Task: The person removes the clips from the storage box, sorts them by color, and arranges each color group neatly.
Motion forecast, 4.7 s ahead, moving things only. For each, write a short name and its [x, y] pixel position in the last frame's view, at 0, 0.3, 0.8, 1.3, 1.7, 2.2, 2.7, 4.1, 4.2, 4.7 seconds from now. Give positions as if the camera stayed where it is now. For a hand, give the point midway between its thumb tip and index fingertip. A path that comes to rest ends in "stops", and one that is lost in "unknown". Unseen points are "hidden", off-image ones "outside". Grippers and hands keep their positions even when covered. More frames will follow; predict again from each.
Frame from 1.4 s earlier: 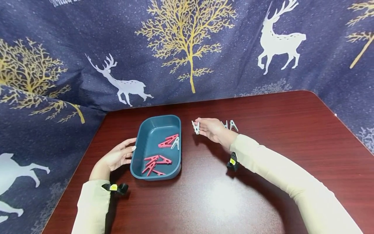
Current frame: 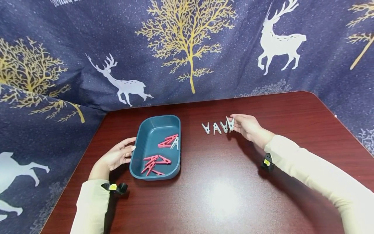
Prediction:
pale blue clothespin: [231, 124] [236, 122] [242, 122] [241, 123] stops
right hand: [232, 116] [237, 115] [242, 114] [243, 116] [242, 118] [241, 118] [241, 118] [216, 109] [212, 109] [188, 116]

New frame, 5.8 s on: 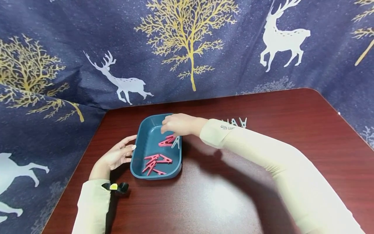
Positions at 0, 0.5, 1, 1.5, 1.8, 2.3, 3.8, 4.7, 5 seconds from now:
pale blue clothespin: [176, 142] [176, 142] [176, 142] [173, 144] [173, 144] [173, 144] [167, 141] [163, 136] [163, 132]
right hand: [167, 137] [167, 138] [167, 141] [169, 142] [171, 143] [173, 144] [168, 141] [163, 136] [163, 132]

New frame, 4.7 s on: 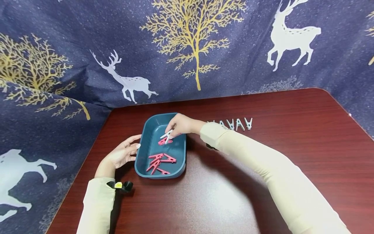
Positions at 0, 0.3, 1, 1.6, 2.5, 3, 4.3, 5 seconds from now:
pale blue clothespin: [167, 136] [168, 132] [174, 125] [182, 121] [206, 119] [222, 121] [255, 122] [260, 123]
right hand: [167, 136] [168, 131] [175, 123] [184, 117] [209, 114] [226, 114] [256, 115] [258, 116]

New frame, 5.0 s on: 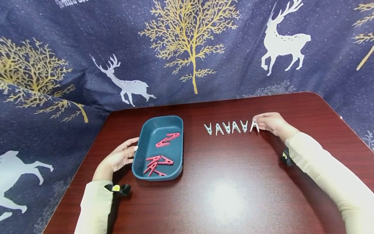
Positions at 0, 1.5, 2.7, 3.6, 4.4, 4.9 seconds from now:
right hand: [253, 118] [254, 119] [231, 114] [205, 130] [180, 146] [169, 154]

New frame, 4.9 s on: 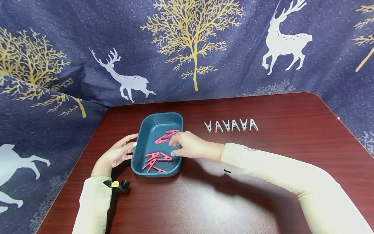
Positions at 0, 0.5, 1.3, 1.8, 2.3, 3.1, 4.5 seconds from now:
pink clothespin: [165, 158] [165, 158] [162, 160] [160, 159] [160, 160] [160, 156] [159, 150]
right hand: [170, 151] [160, 158] [165, 161] [164, 161] [163, 160] [161, 156] [158, 146]

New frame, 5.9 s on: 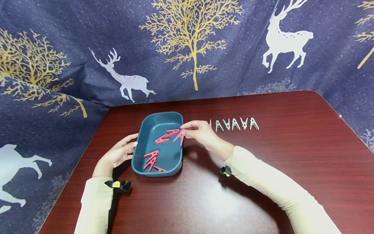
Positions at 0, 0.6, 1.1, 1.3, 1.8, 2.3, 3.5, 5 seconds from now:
pink clothespin: [181, 135] [196, 139] [205, 145] [209, 147] [212, 148] [212, 149] [211, 149] hidden
right hand: [181, 131] [195, 133] [205, 139] [208, 140] [211, 142] [211, 143] [211, 142] [170, 138]

